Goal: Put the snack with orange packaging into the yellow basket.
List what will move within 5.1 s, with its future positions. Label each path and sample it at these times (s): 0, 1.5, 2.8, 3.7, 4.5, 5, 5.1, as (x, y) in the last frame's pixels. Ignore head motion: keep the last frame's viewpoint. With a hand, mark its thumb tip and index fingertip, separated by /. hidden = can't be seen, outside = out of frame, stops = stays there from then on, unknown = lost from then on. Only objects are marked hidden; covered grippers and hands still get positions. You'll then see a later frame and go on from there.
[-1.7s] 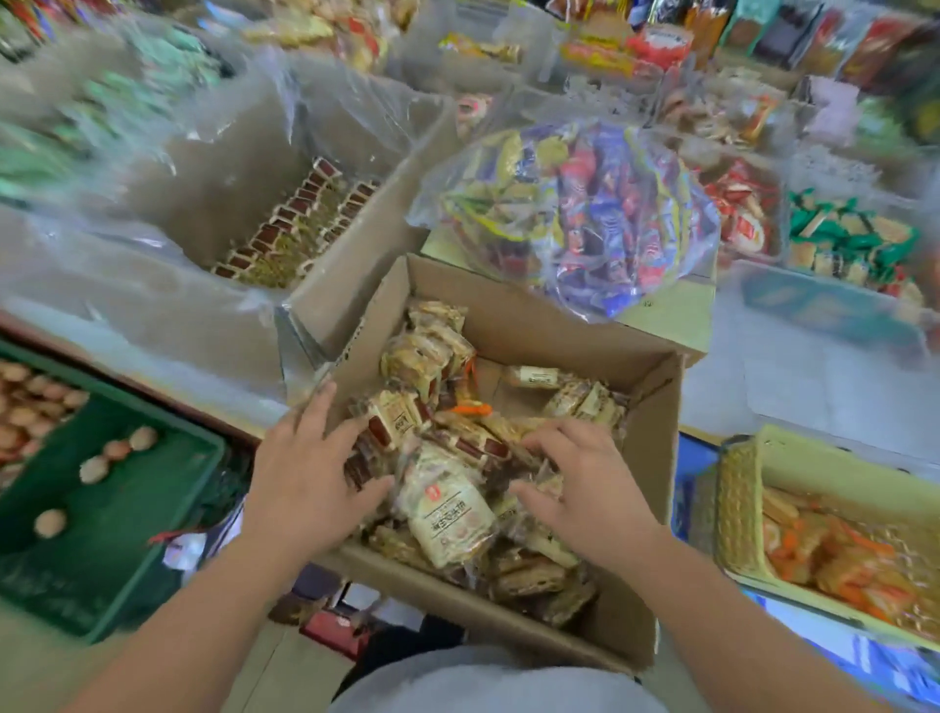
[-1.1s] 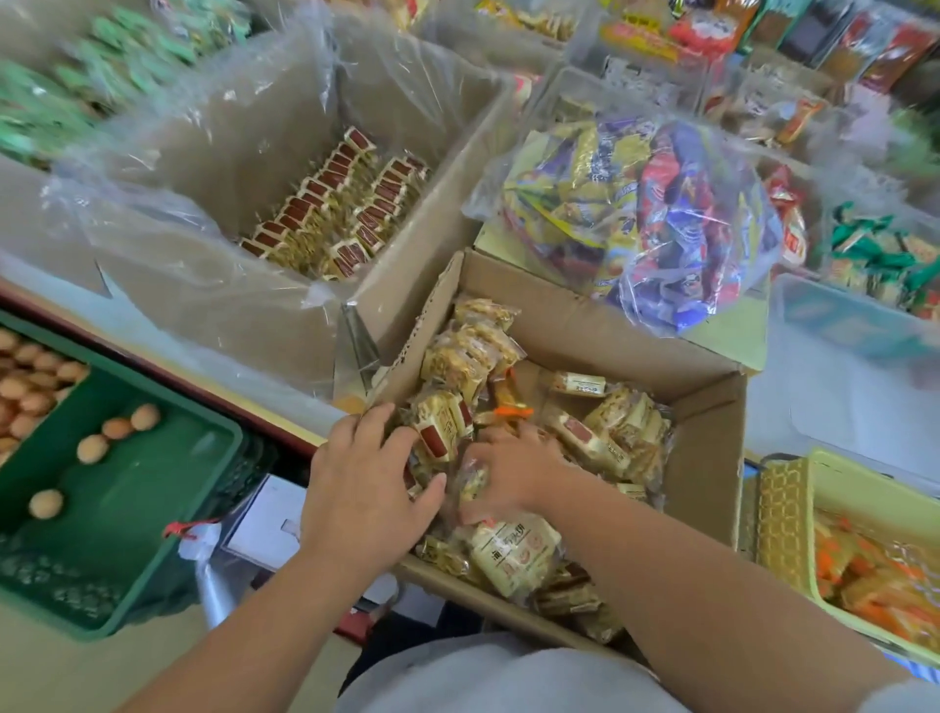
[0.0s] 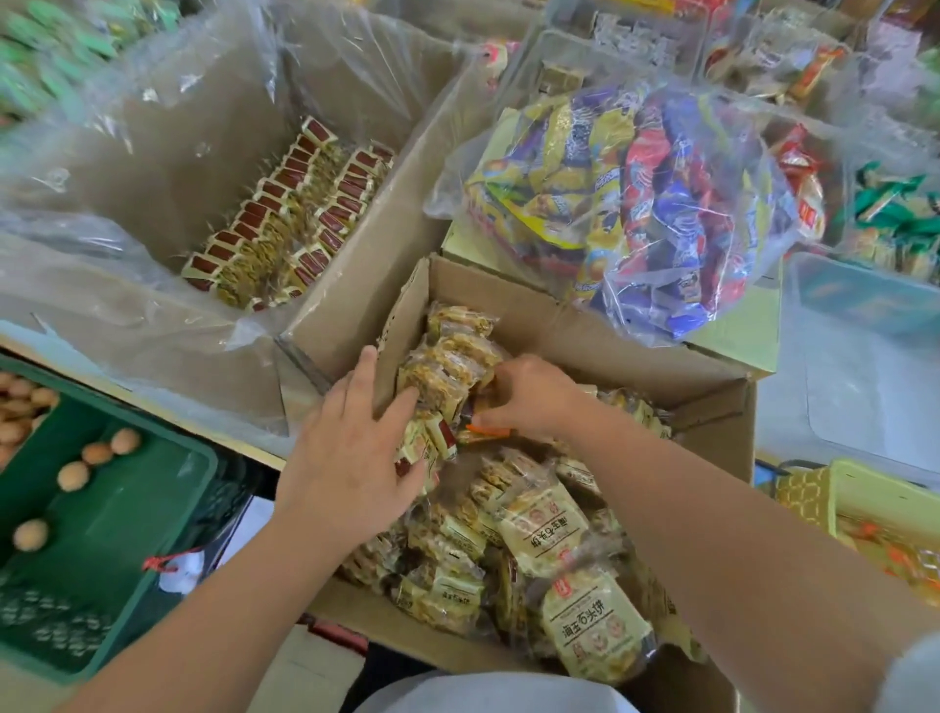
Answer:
bunch of orange snack packets: (485, 428) (457, 434) (480, 433) (640, 423) stops
orange snack packet: hidden hidden hidden hidden (490, 376) (497, 379) (507, 385)
left hand: (415, 464)/(396, 402) (413, 470)/(384, 426) (441, 439)/(422, 370) (502, 401)/(508, 388) (483, 367)/(486, 359) (500, 367)/(480, 361) (510, 368)/(499, 372)
right hand: (470, 423)/(499, 393) (445, 427)/(468, 382) (461, 443)/(448, 380) (622, 507)/(631, 409) stops

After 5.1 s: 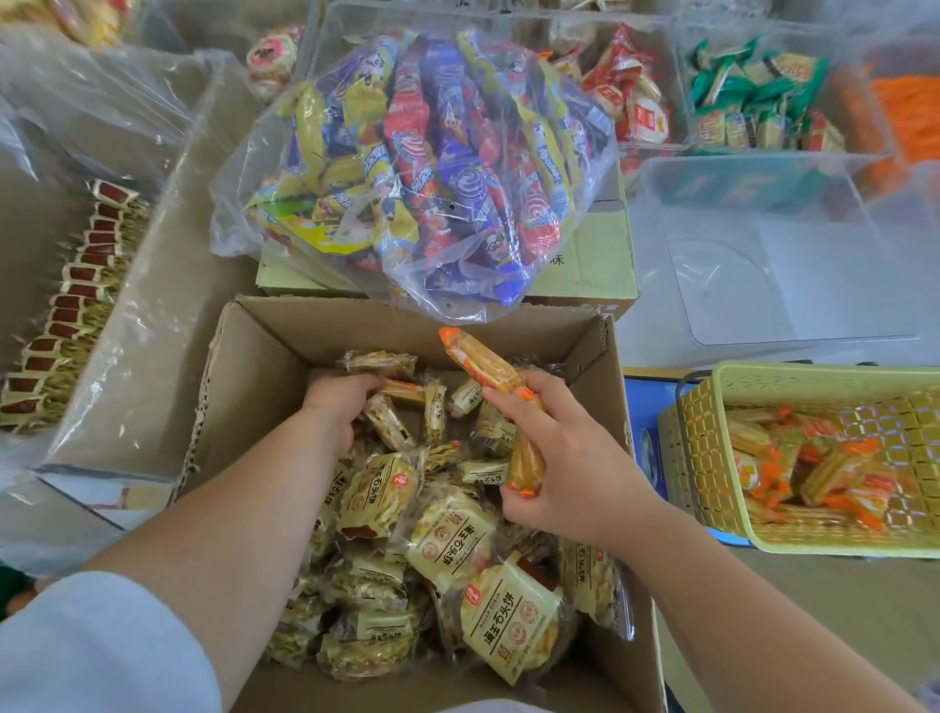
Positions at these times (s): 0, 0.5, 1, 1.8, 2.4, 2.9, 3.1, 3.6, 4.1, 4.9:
bunch of orange snack packets: (510, 403) (513, 399) (702, 499) (885, 464) (868, 462) hidden hidden hidden hidden hidden
orange snack packet: (401, 393) (378, 383) (493, 496) (786, 476) (789, 497) (776, 506) (776, 506) hidden hidden hidden
left hand: (389, 379)/(383, 385) (365, 382)/(352, 374) (452, 506)/(459, 495) (823, 482)/(828, 465) (855, 505)/(809, 442) (447, 555)/(395, 520) (250, 607)/(207, 578) (237, 623)/(221, 586) (252, 619)/(226, 588) (318, 645)/(310, 577)
right hand: (502, 491)/(485, 387) (502, 485)/(486, 382) (670, 586)/(668, 459) (890, 496)/(849, 415) (864, 476)/(843, 407) (658, 551)/(629, 476) (503, 593)/(504, 521) (321, 681)/(303, 587) (391, 614)/(343, 547) (386, 572)/(330, 491)

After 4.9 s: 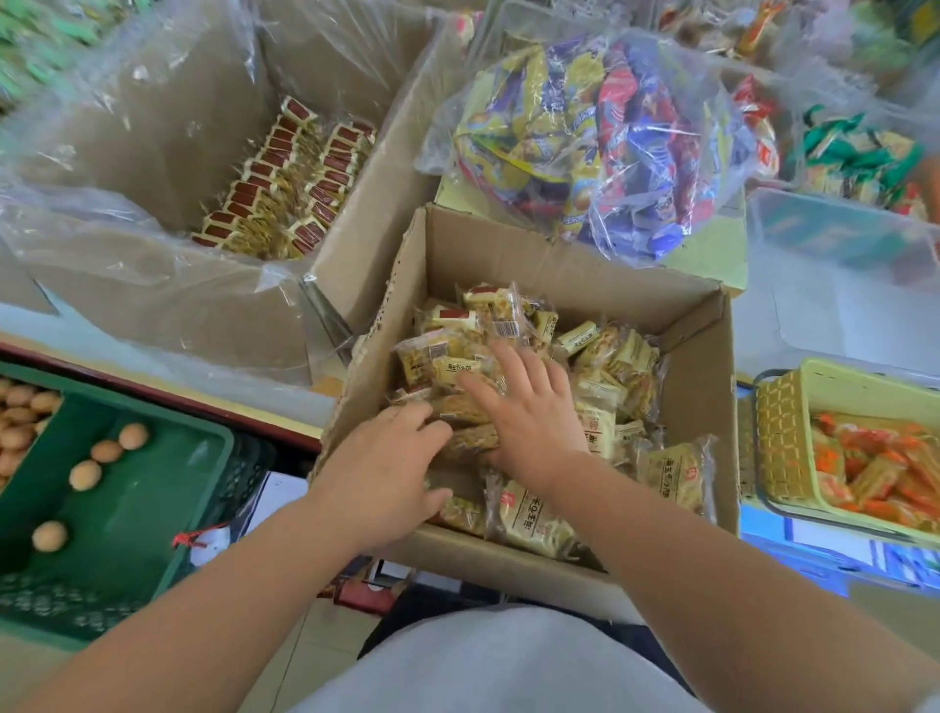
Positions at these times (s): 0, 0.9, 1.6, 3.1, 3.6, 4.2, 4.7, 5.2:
orange snack packet: hidden hidden hidden (795, 435) (850, 442) stops
left hand: (451, 490)/(445, 441) (453, 507)/(469, 439) (460, 510)/(444, 497) (728, 483)/(715, 415) (742, 488)/(776, 410) (583, 450)/(547, 398) (478, 446)/(427, 381) (492, 483)/(491, 417)
right hand: (494, 462)/(470, 379) (586, 489)/(552, 465) (626, 440)/(607, 424) (819, 446)/(834, 432) (875, 473)/(873, 448) (710, 469)/(693, 432) (559, 473)/(583, 401) (528, 495)/(554, 417)

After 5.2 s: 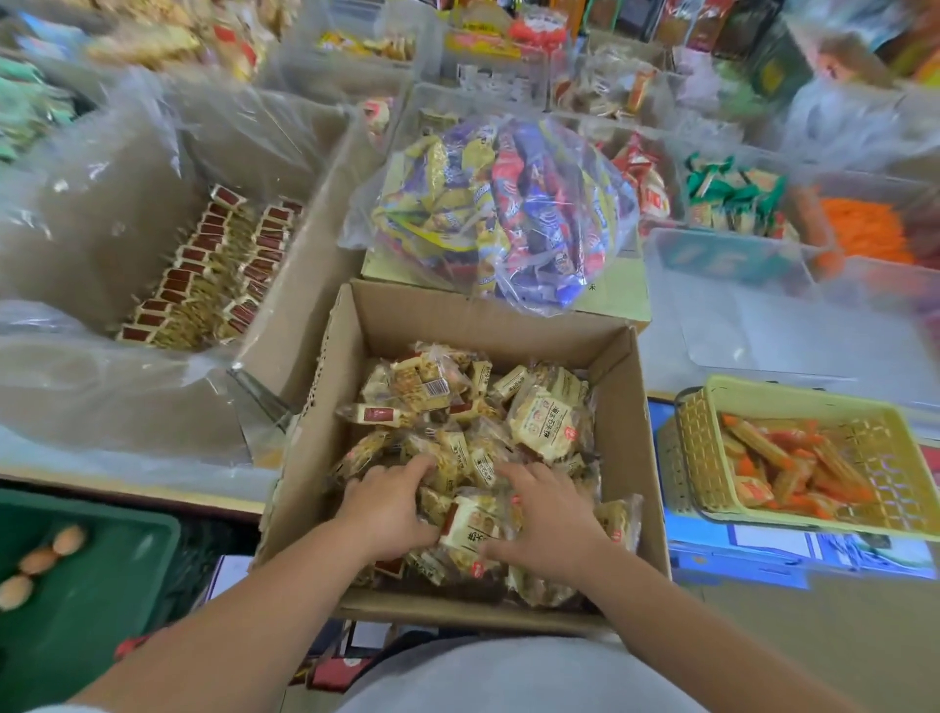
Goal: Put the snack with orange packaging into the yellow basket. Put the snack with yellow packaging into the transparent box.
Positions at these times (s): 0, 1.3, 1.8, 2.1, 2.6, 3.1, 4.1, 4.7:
yellow cracker packet: hidden hidden (851, 490) (901, 470) (808, 416) (813, 360) (699, 366) (722, 363)
yellow cracker packet: hidden (563, 457) (694, 455) (747, 470) (726, 474) (734, 422) (712, 379) (728, 378)
left hand: (443, 535)/(438, 468) (503, 409)/(520, 408) (733, 453)/(666, 423) (803, 467)/(719, 435) (770, 446)/(736, 439) (781, 398)/(730, 396) (733, 359)/(709, 359) (746, 357)/(730, 353)
right hand: (475, 542)/(494, 461) (629, 458)/(621, 467) (849, 458)/(804, 423) (882, 435)/(859, 415) (812, 463)/(817, 440) (829, 391)/(816, 379) (696, 362)/(689, 367) (729, 334)/(706, 334)

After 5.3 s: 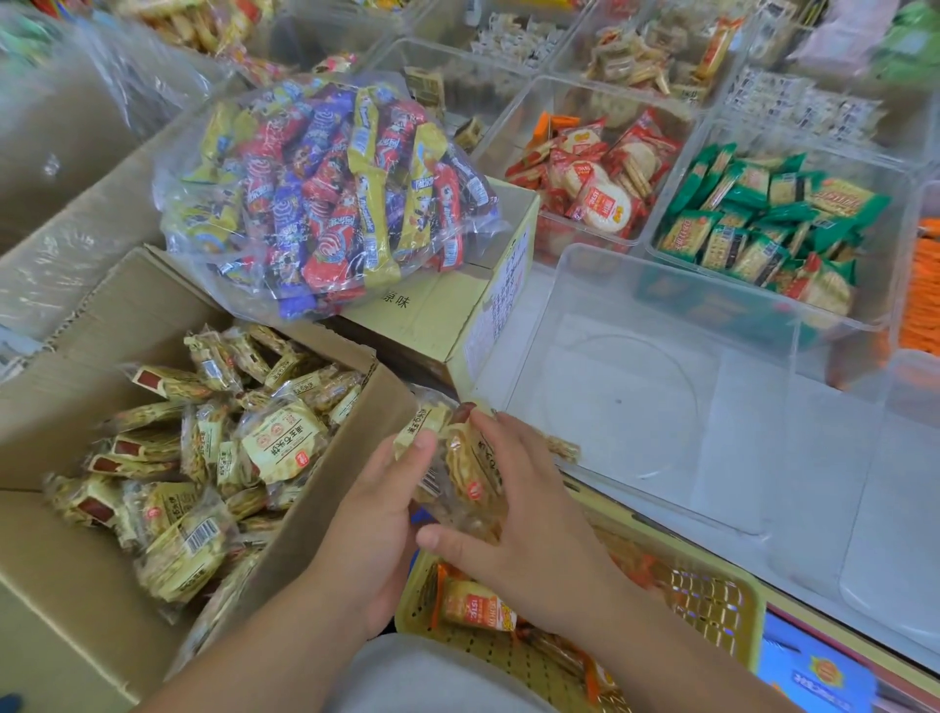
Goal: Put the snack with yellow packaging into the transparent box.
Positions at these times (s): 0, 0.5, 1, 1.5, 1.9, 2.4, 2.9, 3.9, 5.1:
yellow cracker packet: (473, 463) (572, 388) (548, 423) stops
yellow cracker packet: (421, 448) (432, 468) (417, 475) (407, 456) (507, 445) (552, 457) (578, 392) (536, 404) hidden
left hand: (434, 431)/(446, 423) (414, 448)/(438, 432) (396, 452)/(423, 437) (402, 455)/(418, 429) (462, 465)/(500, 409) (505, 469)/(521, 435) (552, 484)/(520, 421) (461, 486)/(457, 437) (92, 539)/(138, 450)
right hand: (420, 528)/(472, 402) (586, 392)/(567, 364) (545, 417)/(541, 405) (547, 391)/(549, 381) (532, 457)/(517, 398) (549, 488)/(550, 429) (589, 395)/(580, 378) (520, 406)/(533, 379) (161, 664)/(232, 566)

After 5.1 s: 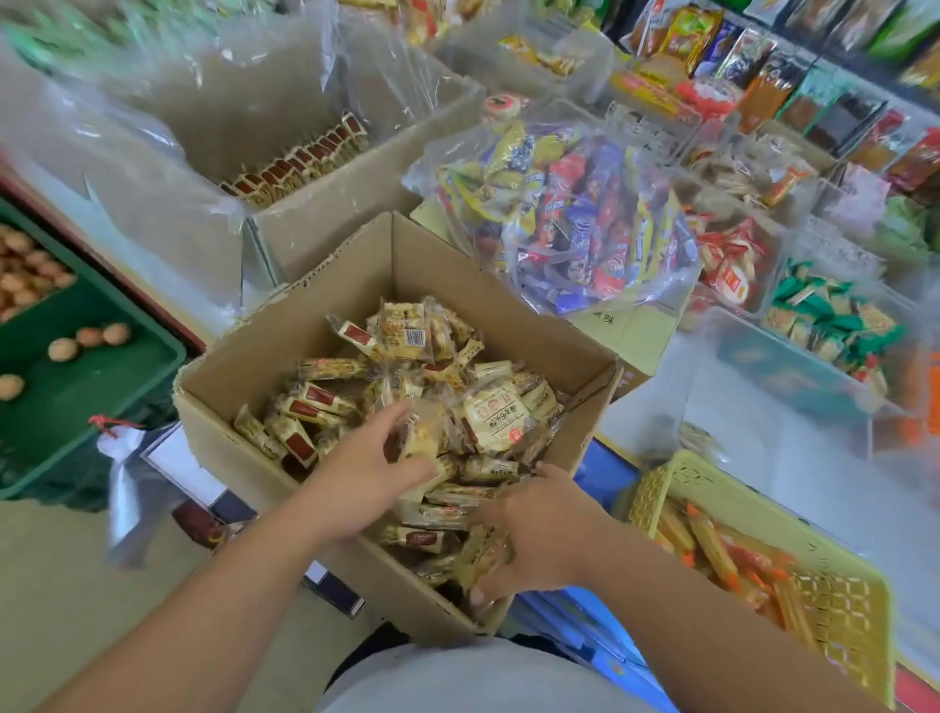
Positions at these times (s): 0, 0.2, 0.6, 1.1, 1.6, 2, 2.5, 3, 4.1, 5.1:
yellow cracker packet: (421, 438) (382, 447) (378, 459) (355, 470) (312, 466) (411, 449) hidden hidden hidden (726, 457)
yellow cracker packet: (482, 559) (470, 573) (485, 415) (382, 430) (370, 449) (470, 445) (660, 428) (718, 435) (704, 445) (759, 406)
yellow cracker packet: (496, 416) (496, 416) (496, 416) (496, 416) (462, 417) (551, 407) (760, 433) (751, 409) (685, 419) hidden
left hand: (434, 466)/(417, 397) (367, 434)/(402, 414) (372, 415)/(393, 415) (373, 433)/(378, 415) (358, 456)/(363, 433) (468, 449)/(452, 429) (672, 429)/(644, 414) (738, 431)/(699, 422) (721, 440)/(681, 432) (741, 423)/(722, 438)
right hand: (472, 590)/(475, 519) (461, 610)/(459, 555) (469, 449)/(485, 416) (450, 392)/(465, 349) (488, 435)/(452, 382) (561, 431)/(574, 408) (788, 432)/(793, 421) (765, 408)/(763, 393) (683, 425)/(676, 398) (783, 426)/(758, 398)

